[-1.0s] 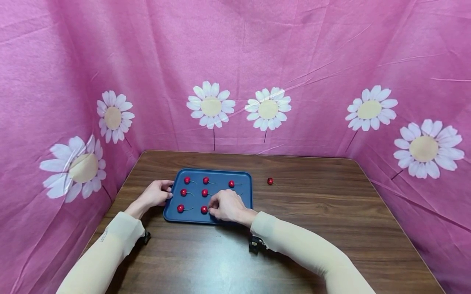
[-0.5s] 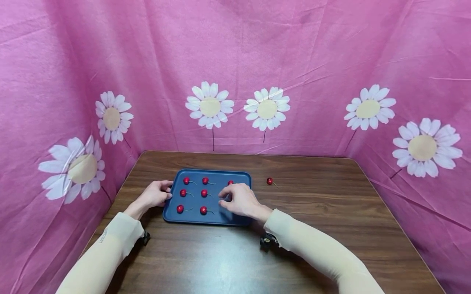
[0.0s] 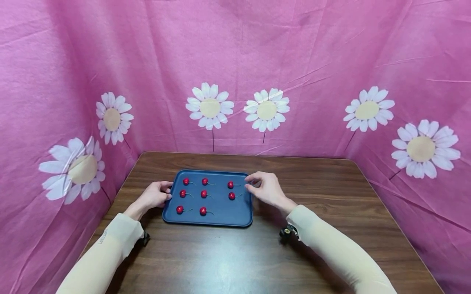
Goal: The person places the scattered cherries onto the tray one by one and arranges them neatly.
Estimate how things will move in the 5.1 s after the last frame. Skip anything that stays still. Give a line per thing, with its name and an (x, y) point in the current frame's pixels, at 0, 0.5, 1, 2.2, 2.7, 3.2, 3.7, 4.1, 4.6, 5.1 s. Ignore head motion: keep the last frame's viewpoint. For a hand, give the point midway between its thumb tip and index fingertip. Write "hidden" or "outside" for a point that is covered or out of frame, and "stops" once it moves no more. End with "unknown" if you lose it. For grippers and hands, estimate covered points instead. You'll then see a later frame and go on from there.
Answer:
red cherry with stem: (269, 182) (269, 182) (269, 182) (268, 179) (260, 181) (241, 194) (231, 209) stops
right hand: (250, 184) (276, 179) (278, 184) (277, 181) (269, 184) (248, 197) (239, 211) (239, 214) stops

